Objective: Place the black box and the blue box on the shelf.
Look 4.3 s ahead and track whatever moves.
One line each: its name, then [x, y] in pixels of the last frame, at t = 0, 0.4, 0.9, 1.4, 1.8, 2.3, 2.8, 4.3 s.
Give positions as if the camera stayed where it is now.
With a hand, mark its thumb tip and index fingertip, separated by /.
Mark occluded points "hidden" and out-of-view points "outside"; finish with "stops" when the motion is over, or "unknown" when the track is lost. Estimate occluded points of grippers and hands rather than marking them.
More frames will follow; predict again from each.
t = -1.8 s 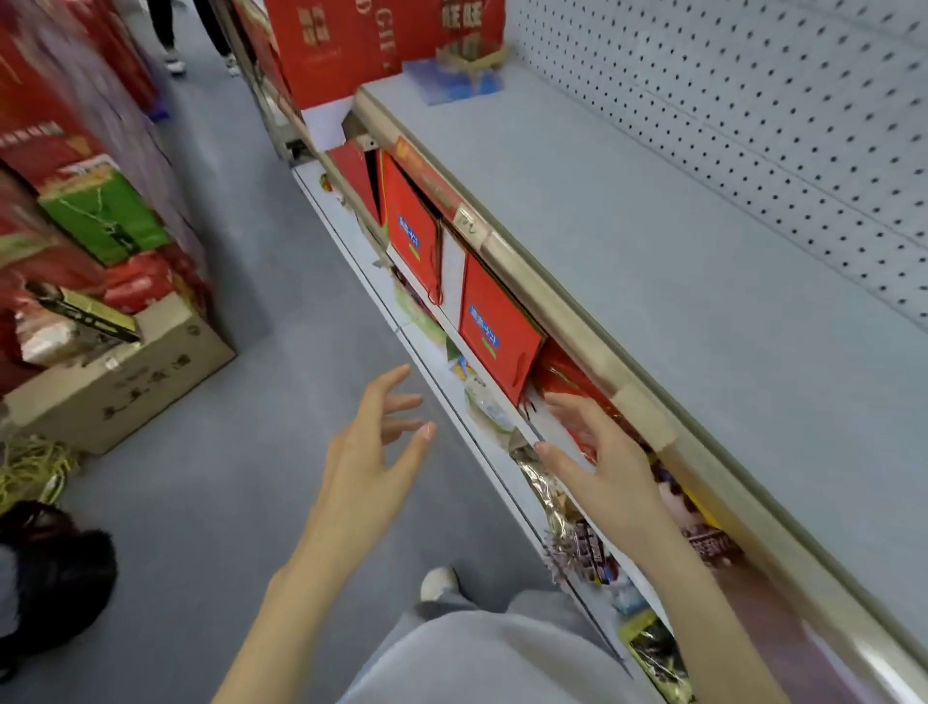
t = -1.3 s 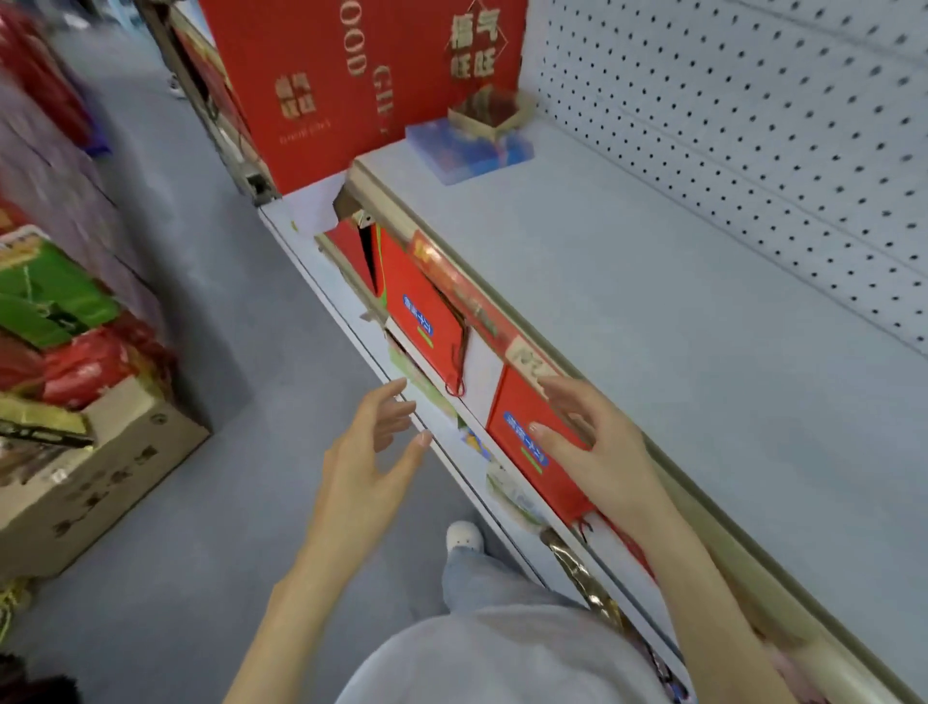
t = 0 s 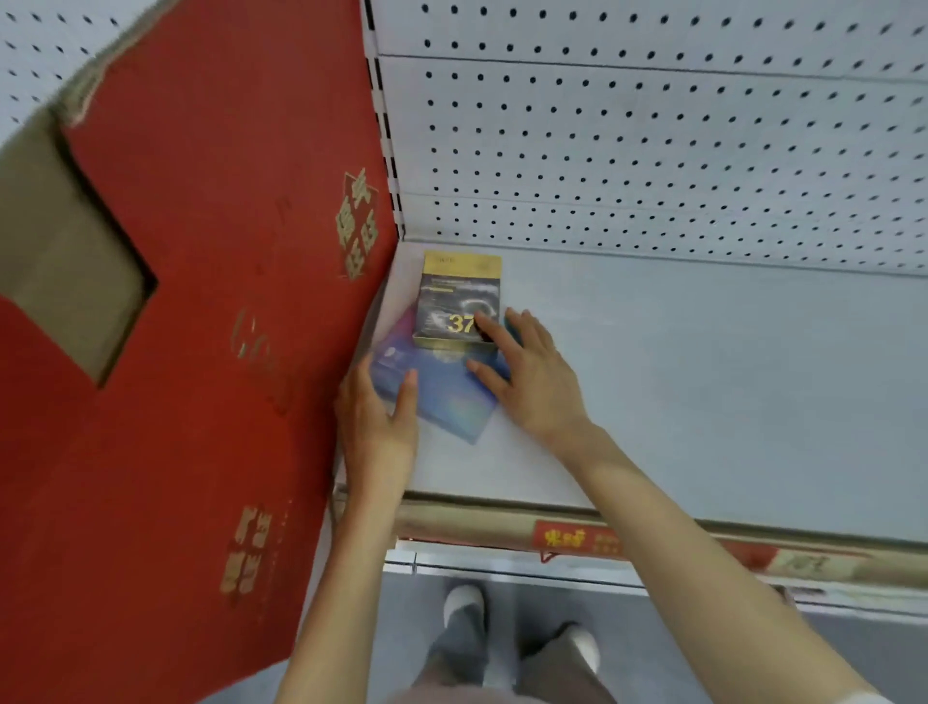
black and gold 377 box: [458, 300] [553, 371] [602, 365] [871, 403] outside outside outside outside
iridescent blue SYRINX box: [439, 377] [515, 431] [627, 440] [851, 504] outside outside outside outside
left hand: [416, 373]/[378, 357] [479, 372]/[444, 375] [608, 372]/[546, 379] [864, 438]/[869, 427] outside outside outside outside
right hand: [474, 357]/[483, 308] [563, 428]/[570, 393] [638, 406]/[632, 401] outside outside outside outside outside

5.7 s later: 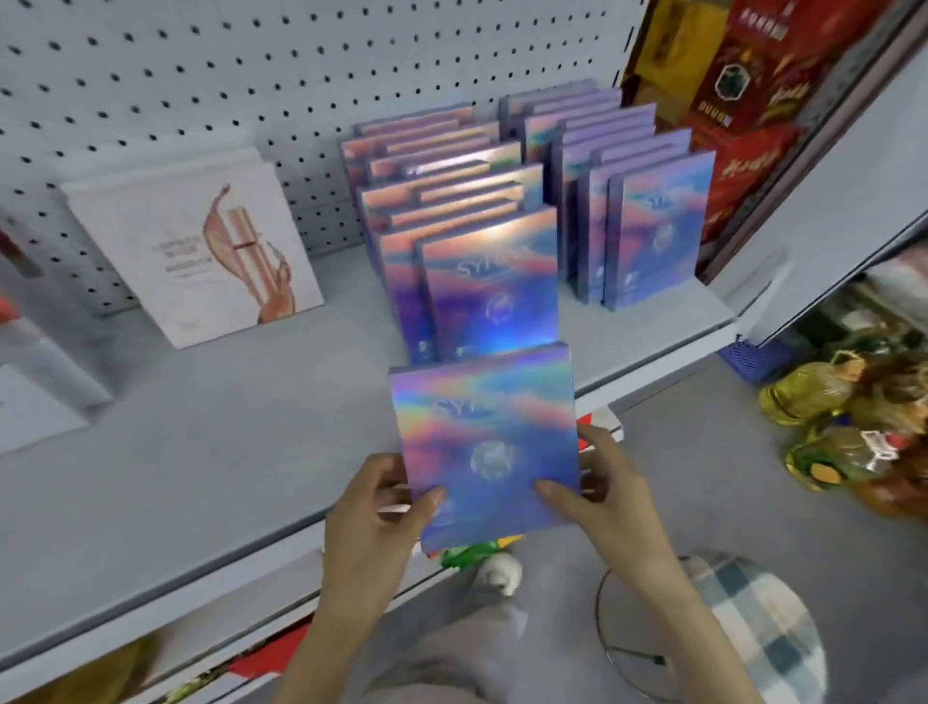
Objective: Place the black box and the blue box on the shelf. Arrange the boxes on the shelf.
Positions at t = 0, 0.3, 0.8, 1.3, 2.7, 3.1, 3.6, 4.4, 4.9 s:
iridescent blue SYRINX box: [489, 447] [511, 325] [493, 313] [498, 314] hidden hidden hidden hidden hidden
left hand: [437, 493]/[421, 476] [461, 370]/[443, 348] [459, 355]/[440, 353] [409, 492]/[391, 475] outside outside outside outside outside
right hand: [533, 488]/[553, 432] [542, 367]/[562, 330] [531, 355]/[555, 334] [539, 424]/[554, 376] outside outside outside outside outside

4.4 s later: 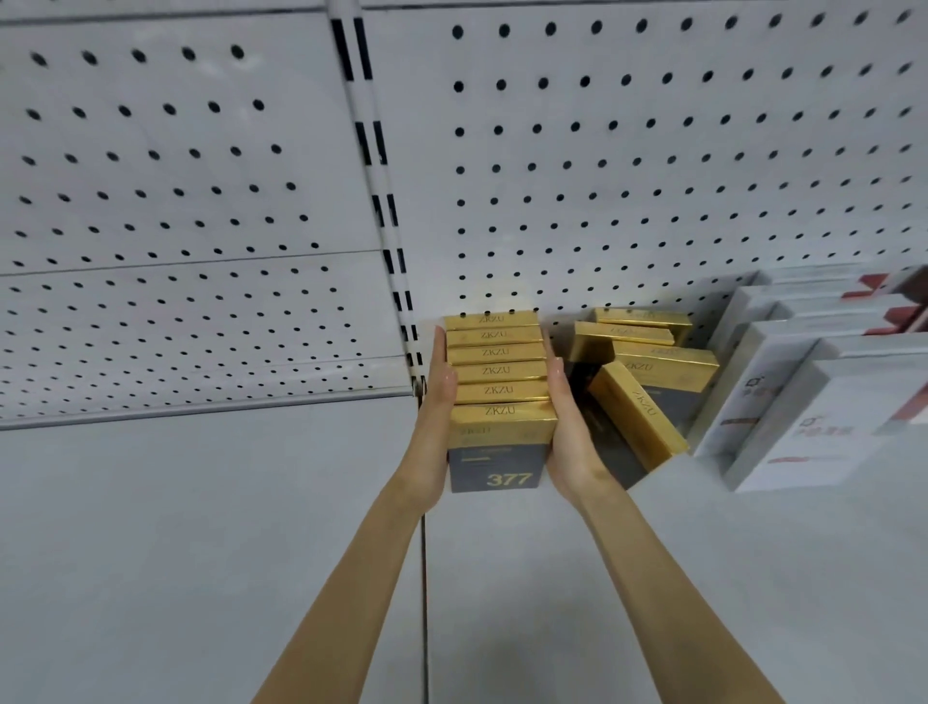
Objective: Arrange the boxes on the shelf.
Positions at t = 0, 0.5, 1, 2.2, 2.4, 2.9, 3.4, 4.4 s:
black and gold 377 box: [500, 447] [485, 450] [493, 464] stops
row of black and gold boxes: [647, 356] [647, 356] [647, 356] [647, 356] [647, 356] [635, 340] [626, 334] [612, 338]
black and gold 377 box: [635, 421] [646, 412] [595, 438] [625, 410] [618, 409] [621, 409] [613, 406] [612, 409]
left hand: [473, 364]/[450, 323] [450, 354]/[423, 310] [590, 385]/[573, 295] [509, 427]/[505, 353] [518, 436]/[507, 356] [619, 387]/[616, 298] [609, 390]/[608, 301] [624, 368]/[594, 298]
right hand: [546, 364]/[520, 343] [552, 386]/[554, 329] [636, 426]/[638, 317] [654, 403]/[659, 370] [649, 398]/[656, 350] [611, 404]/[682, 313] [609, 401]/[635, 347] [621, 385]/[633, 340]

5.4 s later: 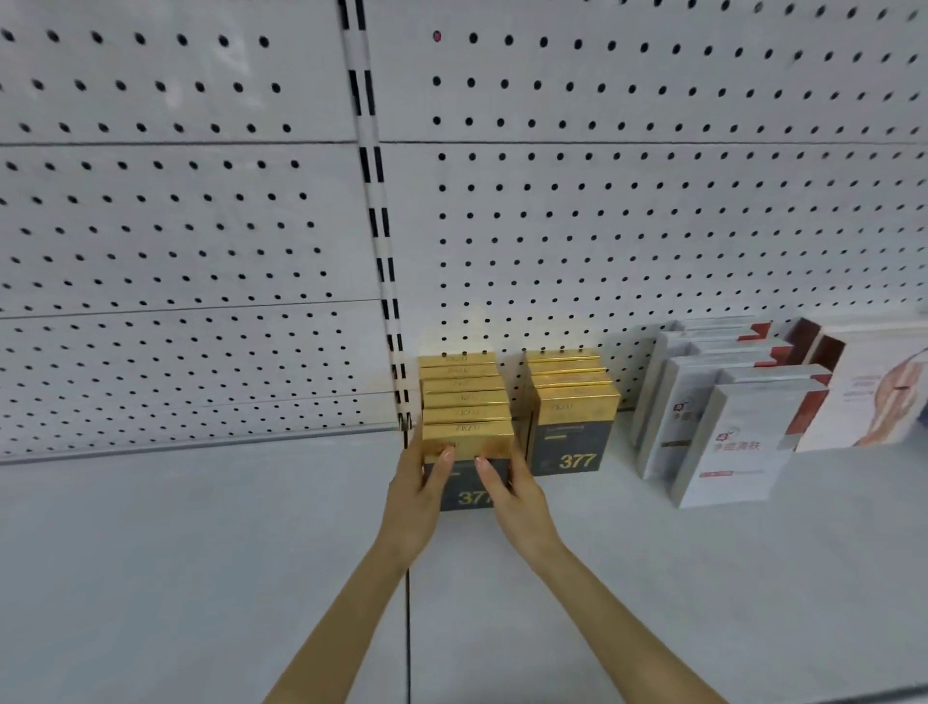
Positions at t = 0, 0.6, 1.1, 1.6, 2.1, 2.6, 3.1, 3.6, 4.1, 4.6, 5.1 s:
row of black and gold boxes: [463, 388] [465, 388] [465, 389] [465, 389] [446, 395] stops
row of white and red boxes: [728, 414] [728, 414] [728, 414] [728, 414] [728, 414] [719, 409] [696, 415] [690, 415] [670, 413] [664, 412] [639, 415]
left hand: [451, 449]/[440, 418] [452, 454]/[441, 418] [451, 447]/[427, 413] [436, 443]/[403, 402] [586, 389]/[562, 324] [780, 395]/[681, 329] [757, 389]/[664, 360] [740, 382]/[664, 338] [735, 393]/[658, 357] [714, 412]/[692, 364] [891, 382]/[859, 320]
right hand: [474, 457]/[491, 424] [473, 458]/[479, 429] [471, 456]/[481, 426] [481, 453]/[497, 421] [659, 440]/[675, 393] [784, 407]/[772, 373] [797, 384]/[749, 352] [782, 372]/[719, 376] [733, 411]/[731, 361] [727, 424]/[735, 374] [912, 390]/outside

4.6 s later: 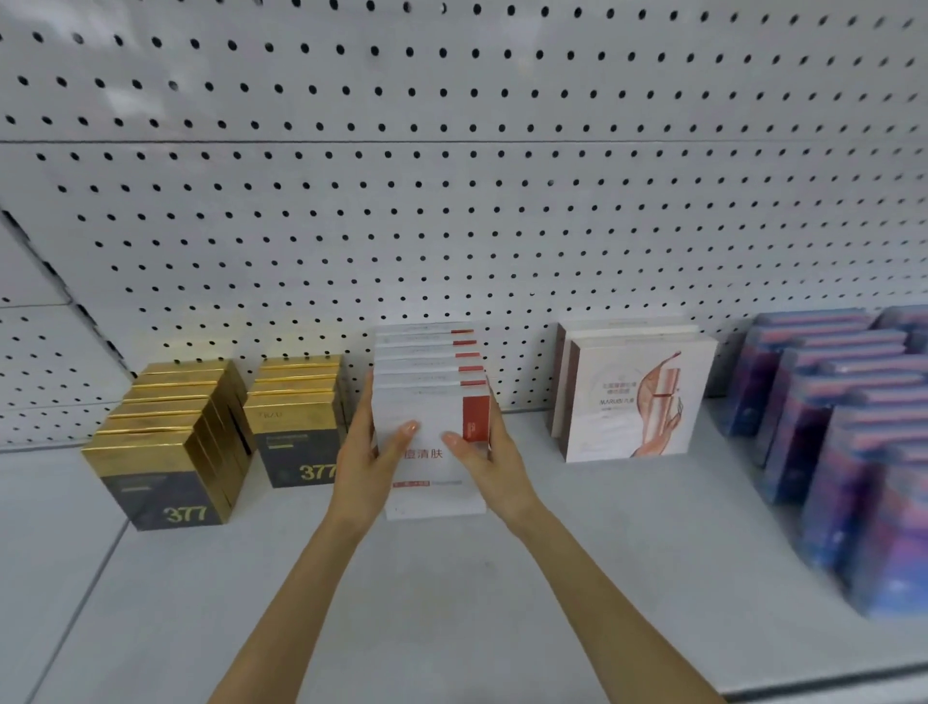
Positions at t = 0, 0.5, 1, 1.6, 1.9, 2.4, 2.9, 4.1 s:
iridescent blue SYRINX box: [899, 540] [899, 540] [899, 540] [899, 540] [899, 540] [871, 544] [867, 541] [907, 538]
row of white and red boxes: [431, 421] [408, 423] stops
white and pink cosmetic boxes: [632, 392] [632, 392] [583, 390] [579, 390] stops
row of blue SYRINX boxes: [829, 414] [829, 414] [829, 414] [829, 414] [829, 414] [783, 391] [763, 390] [745, 417]
left hand: [414, 419]/[382, 369] [601, 388]/[563, 323] [556, 391]/[526, 379] [571, 412]/[515, 372] [706, 423]/[668, 390] outside/[832, 416] outside/[814, 419] [872, 341]/[764, 315]
right hand: [440, 432]/[473, 380] [672, 398]/[720, 365] [620, 394]/[629, 370] [658, 402]/[683, 370] [854, 415]/[863, 353] outside outside/[925, 434] outside/[865, 332]

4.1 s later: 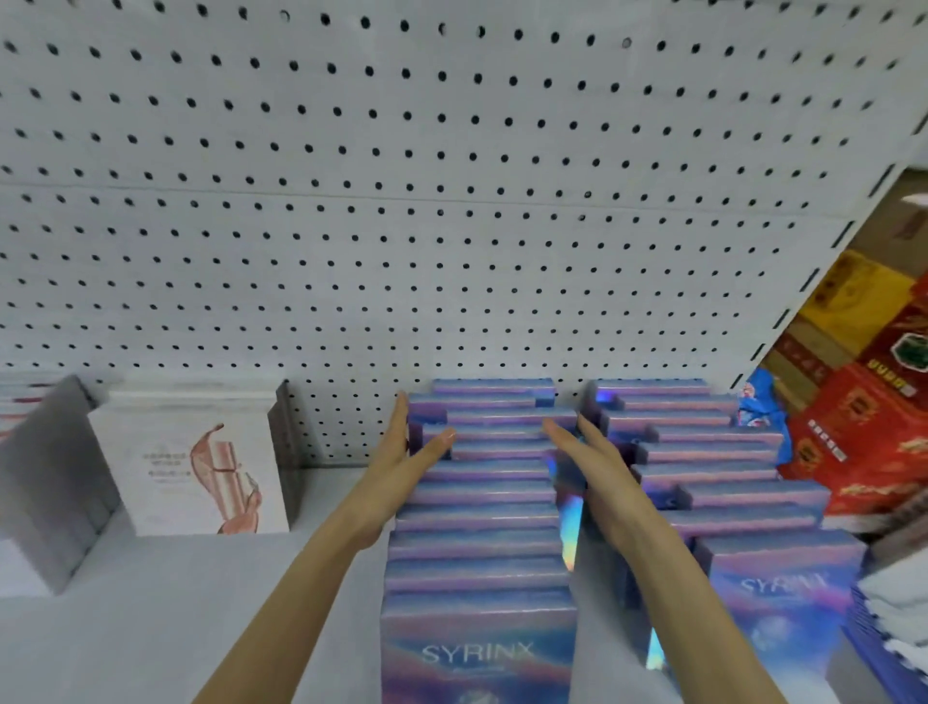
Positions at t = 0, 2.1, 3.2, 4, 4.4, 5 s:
iridescent blue SYRINX box: [477, 660] [477, 660] [463, 667] [455, 686] stops
row of blue SYRINX boxes: [481, 486] [466, 473] [461, 467] [440, 480] stops
left hand: [455, 428]/[409, 383] [410, 467]/[398, 429] [428, 632]/[387, 551] [622, 524]/[593, 459] [790, 550]/[656, 440] [748, 558]/[662, 467]
right hand: [545, 420]/[556, 406] [521, 468]/[505, 453] [504, 608]/[554, 548] [720, 563]/[720, 501] [779, 568]/[805, 456] [790, 525]/[808, 445]

